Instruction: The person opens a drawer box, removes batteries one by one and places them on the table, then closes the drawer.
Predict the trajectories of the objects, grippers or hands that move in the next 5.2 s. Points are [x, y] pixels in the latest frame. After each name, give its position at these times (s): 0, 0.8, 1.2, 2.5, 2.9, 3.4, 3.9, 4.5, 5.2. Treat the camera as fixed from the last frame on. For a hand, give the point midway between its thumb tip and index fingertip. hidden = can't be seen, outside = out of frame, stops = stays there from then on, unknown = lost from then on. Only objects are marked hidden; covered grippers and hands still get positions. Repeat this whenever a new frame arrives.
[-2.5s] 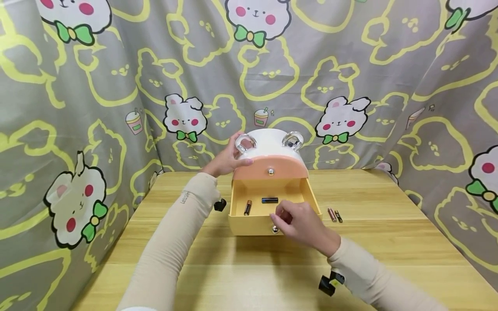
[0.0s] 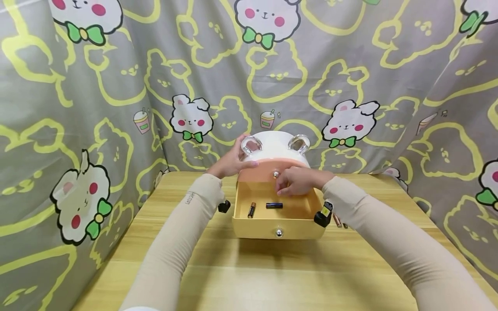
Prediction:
blue and black battery: [274, 206] [274, 206] [273, 202] [276, 200] [278, 203] [283, 202] [284, 201] [284, 199] [284, 196]
right hand: [280, 196] [275, 207] [274, 210] [279, 210] [280, 212] [281, 211] [280, 208] [281, 206] [281, 202]

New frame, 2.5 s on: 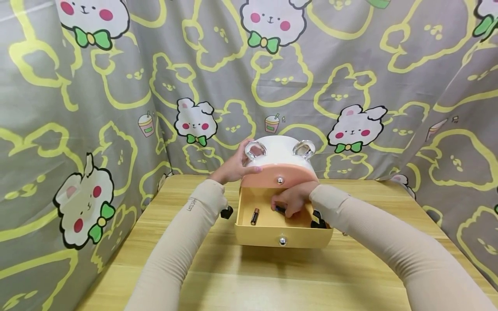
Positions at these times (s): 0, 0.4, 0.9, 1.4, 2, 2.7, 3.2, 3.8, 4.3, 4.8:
blue and black battery: [280, 209] [281, 212] [283, 212] [283, 210] [284, 208] [284, 203] [287, 202] [292, 202] [297, 201] [301, 200]
right hand: [283, 216] [284, 218] [285, 217] [284, 214] [285, 212] [285, 208] [289, 207] [293, 207] [297, 207] [301, 206]

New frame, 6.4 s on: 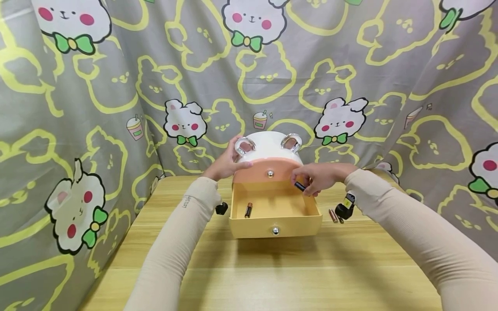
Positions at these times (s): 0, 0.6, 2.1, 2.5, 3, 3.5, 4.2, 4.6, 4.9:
blue and black battery: [300, 186] [307, 185] [318, 185] [322, 187] [328, 191] [333, 195] [338, 201] [340, 205] [341, 207]
right hand: [299, 192] [308, 190] [317, 190] [321, 192] [328, 195] [332, 200] [336, 205] [339, 210] [341, 212]

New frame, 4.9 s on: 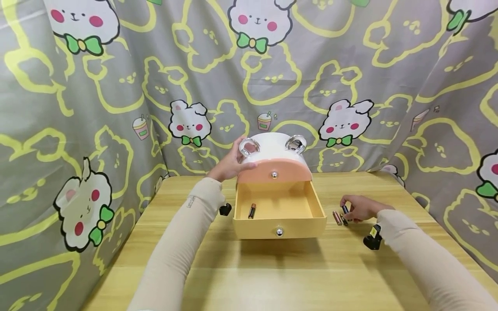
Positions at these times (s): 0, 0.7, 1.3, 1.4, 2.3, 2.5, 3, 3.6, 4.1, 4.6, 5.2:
blue and black battery: [345, 209] [347, 214] [348, 216] stops
right hand: [345, 215] [347, 219] [349, 220] [349, 220] [348, 219] [348, 219] [348, 220] [348, 209] [344, 199] [337, 188] [325, 174]

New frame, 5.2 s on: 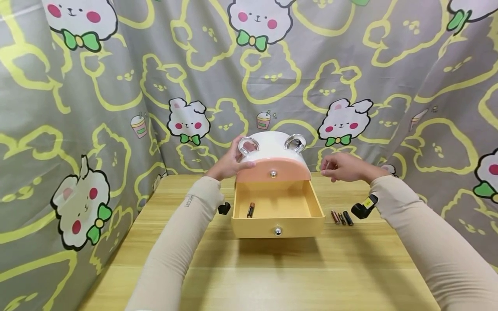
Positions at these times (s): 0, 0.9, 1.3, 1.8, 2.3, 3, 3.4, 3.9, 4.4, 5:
orange and black battery: [251, 210] [251, 210] [251, 210] [251, 210] [251, 210] [251, 212] [258, 210] [267, 205] stops
right hand: [324, 174] [292, 189] [277, 196] [267, 202] [257, 202] [254, 212] [259, 215] [268, 214] stops

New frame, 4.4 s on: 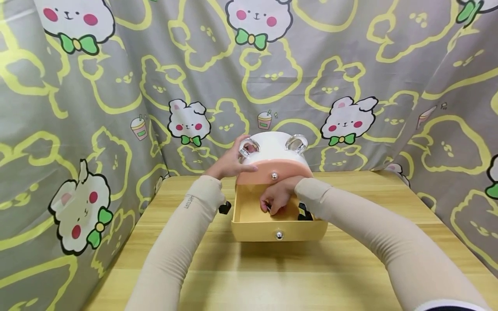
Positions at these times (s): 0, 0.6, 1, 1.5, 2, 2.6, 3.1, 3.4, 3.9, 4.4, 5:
orange and black battery: [268, 207] [269, 210] [272, 210] [276, 212] [276, 211] [279, 209] [282, 207] [284, 203] [284, 202] [289, 200] [295, 196]
right hand: [270, 216] [271, 220] [273, 220] [274, 220] [274, 215] [277, 212] [280, 210] [282, 206] [282, 203] [288, 203] [293, 198]

